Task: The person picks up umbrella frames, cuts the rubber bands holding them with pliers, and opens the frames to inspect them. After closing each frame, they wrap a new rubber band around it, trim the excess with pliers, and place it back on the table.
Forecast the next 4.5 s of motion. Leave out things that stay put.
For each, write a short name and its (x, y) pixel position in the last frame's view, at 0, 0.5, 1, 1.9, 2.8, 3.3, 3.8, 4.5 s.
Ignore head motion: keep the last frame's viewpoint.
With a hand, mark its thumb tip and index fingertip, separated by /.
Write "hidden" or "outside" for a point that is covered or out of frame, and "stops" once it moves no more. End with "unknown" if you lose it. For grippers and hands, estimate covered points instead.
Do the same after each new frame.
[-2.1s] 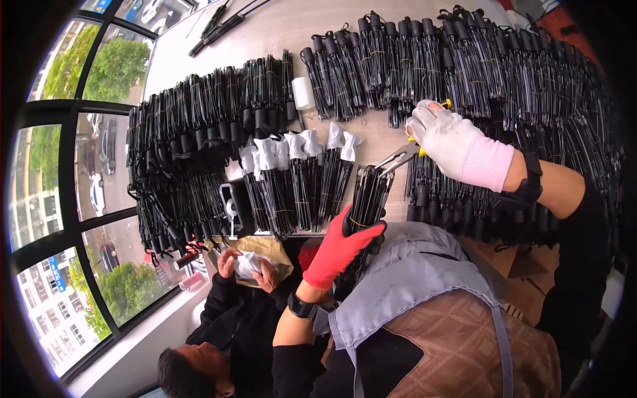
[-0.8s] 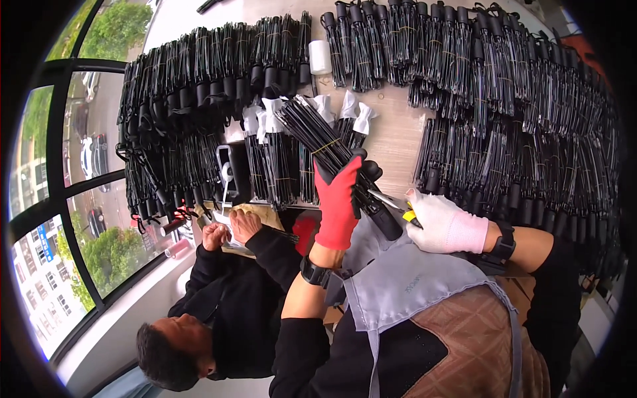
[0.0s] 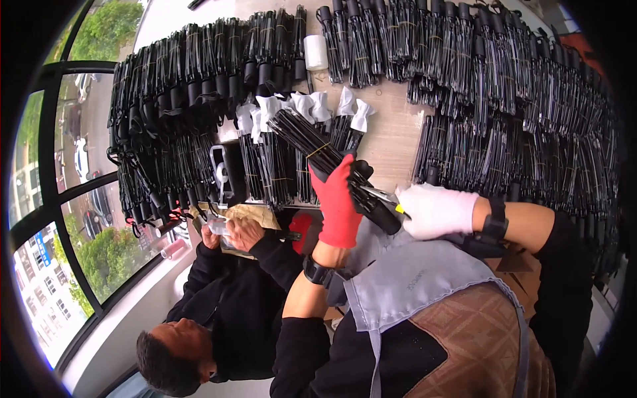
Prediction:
yellow-handled pliers: (394, 205) (394, 146) (387, 148) stops
black folding umbrella frame: (334, 169) (220, 166) (180, 174) hidden hidden hidden hidden hidden
black folding umbrella frame: hidden hidden hidden (412, 46) (355, 137) (381, 116) (410, 28) outside
left hand: (347, 157)/(341, 153) (242, 153)/(243, 149) (191, 185)/(173, 178) (442, 56)/(424, 36) (369, 137)/(356, 119) (372, 89)/(415, 77) (437, 11)/(451, 11) outside
right hand: (409, 216)/(408, 200) (395, 152)/(400, 145) (412, 86)/(416, 79) (513, 66)/(496, 57) (412, 127)/(407, 132) (450, 143)/(420, 143) (469, 148)/(445, 140) (401, 53)/(385, 51)

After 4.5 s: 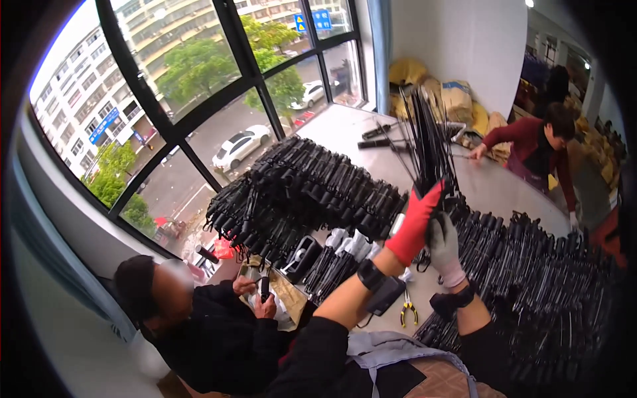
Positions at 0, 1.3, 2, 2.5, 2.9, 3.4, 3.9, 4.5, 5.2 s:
black folding umbrella frame: (431, 174) (423, 174) (465, 164) (428, 77) (410, 162) (450, 213) (412, 230) (420, 260) (374, 296)
left hand: (437, 180)/(440, 189) (380, 96)/(407, 102) (464, 169)/(477, 172) (468, 190)/(467, 189) (328, 114)/(366, 118) (442, 159)/(454, 165) (427, 226)/(434, 226) (424, 277)/(425, 260) (380, 283)/(382, 287)
right hand: (432, 223)/(429, 223) (464, 311)/(460, 309) (465, 221)/(460, 221) (452, 225)/(443, 223) (473, 321)/(457, 323) (473, 291)/(466, 280) (477, 255)/(471, 236) (433, 270)/(438, 264) (396, 316)/(399, 317)

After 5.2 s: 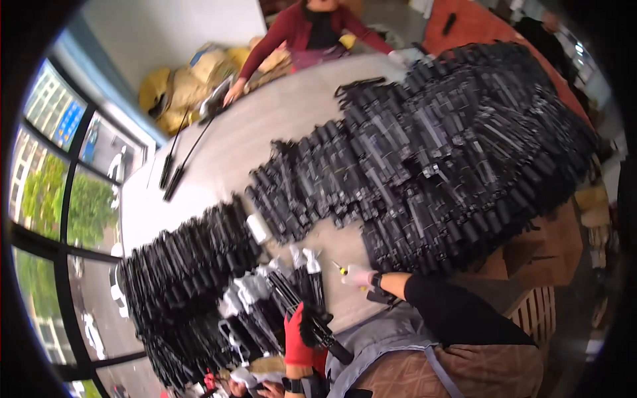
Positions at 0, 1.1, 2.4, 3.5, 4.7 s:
yellow-handled pliers: (344, 272) (420, 294) (408, 277) (422, 219) (409, 234)
black folding umbrella frame: (309, 318) (333, 270) (327, 265) (361, 277) (335, 272)
left hand: (299, 306)/(304, 305) (337, 251)/(344, 249) (337, 245)/(341, 244) (378, 286)/(374, 278) (340, 254)/(346, 252)
right hand: (344, 284)/(347, 280) (411, 308)/(408, 310) (400, 293)/(396, 291) (439, 217)/(427, 202) (414, 249)/(407, 241)

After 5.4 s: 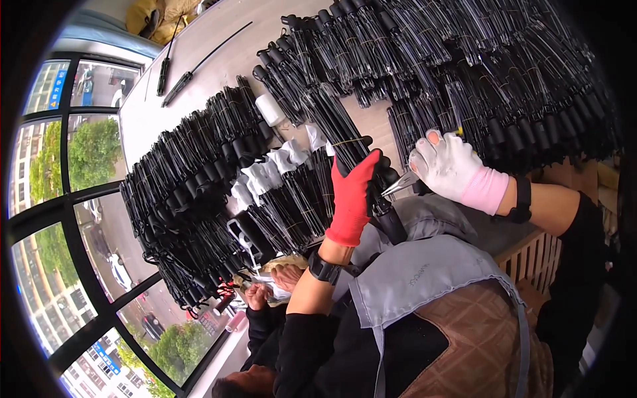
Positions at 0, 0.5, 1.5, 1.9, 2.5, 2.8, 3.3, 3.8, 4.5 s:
yellow-handled pliers: (412, 177) (419, 197) (411, 210) (397, 140) (373, 169) stops
black folding umbrella frame: (356, 162) (339, 173) (343, 171) (313, 186) (217, 241) (197, 236) hidden hidden hidden
black folding umbrella frame: hidden hidden hidden hidden hidden hidden (436, 34) (401, 62) (364, 107)
left hand: (375, 155)/(367, 142) (351, 158)/(345, 151) (364, 162)/(353, 152) (317, 168)/(319, 158) (227, 259)/(218, 259) (209, 241)/(194, 249) (336, 181)/(323, 170) (443, 93)/(427, 59) (373, 123)/(333, 84)
right hand: (424, 170)/(424, 159) (423, 209)/(425, 191) (425, 221)/(422, 205) (397, 156)/(403, 155) (465, 200)/(463, 195) (517, 199)/(519, 192) (439, 49)/(445, 46) (504, 68)/(491, 57) (398, 105)/(400, 100)

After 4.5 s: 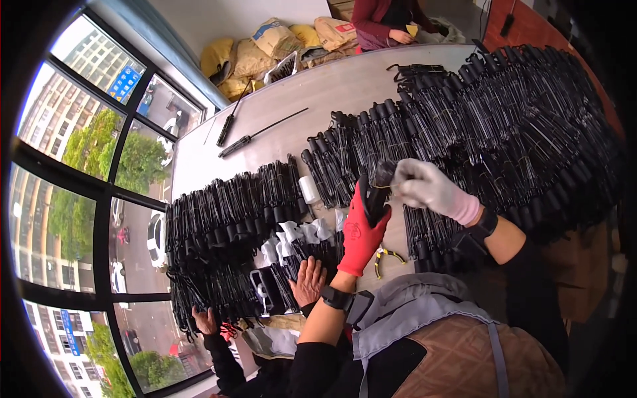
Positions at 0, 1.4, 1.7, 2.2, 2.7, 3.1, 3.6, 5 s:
black folding umbrella frame: (376, 197) (265, 141) (304, 149) (296, 153) (305, 149) (263, 139) (126, 87) (281, 149)
left hand: (383, 210)/(359, 178) (271, 137)/(296, 115) (267, 152)/(321, 105) (256, 204)/(287, 169) (315, 147)/(326, 127) (269, 145)/(278, 125) (263, 169)/(283, 139) (276, 141)/(293, 119)
right hand: (396, 197)/(399, 194) (389, 203)/(382, 183) (389, 194)/(367, 203) (361, 205)/(362, 182) (364, 208)/(360, 189) (310, 193)/(306, 177) (282, 203)/(277, 196) (334, 206)/(331, 189)

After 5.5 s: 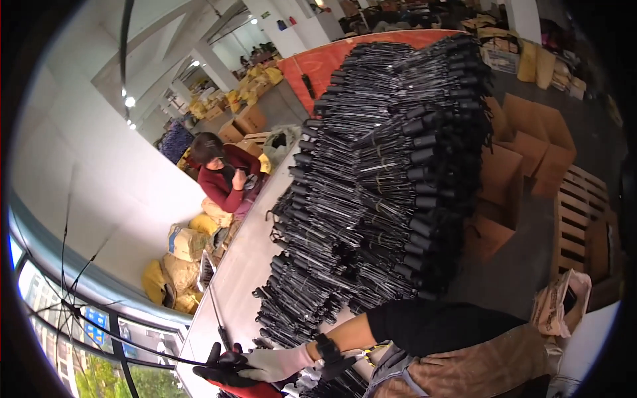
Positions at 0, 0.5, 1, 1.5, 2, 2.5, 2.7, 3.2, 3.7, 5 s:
yellow-handled pliers: (370, 351) (370, 351) (370, 351) (370, 351) (370, 351) (370, 351) (370, 351) (375, 348) (359, 334) (322, 334)
black folding umbrella frame: (139, 346) (181, 324) (222, 354) (245, 350) (266, 364) (288, 367) (285, 394) outside (342, 392) (343, 382)
left hand: (206, 372)/(211, 348) (186, 392)/(184, 375) (155, 354)/(167, 331) (220, 348)/(227, 331) (271, 356)/(262, 345) (303, 367)/(284, 360) (292, 387)/(285, 381) outside (347, 387)/(346, 377) (347, 372)/(345, 371)
right hand: (243, 377)/(248, 372) (321, 338)/(319, 342) (365, 330)/(364, 340) (295, 340)/(301, 352) (292, 325)/(278, 312) (292, 364)/(286, 350) (314, 358)/(316, 354) (382, 353)/(376, 342) (368, 338)/(362, 336) (327, 321)/(320, 320)

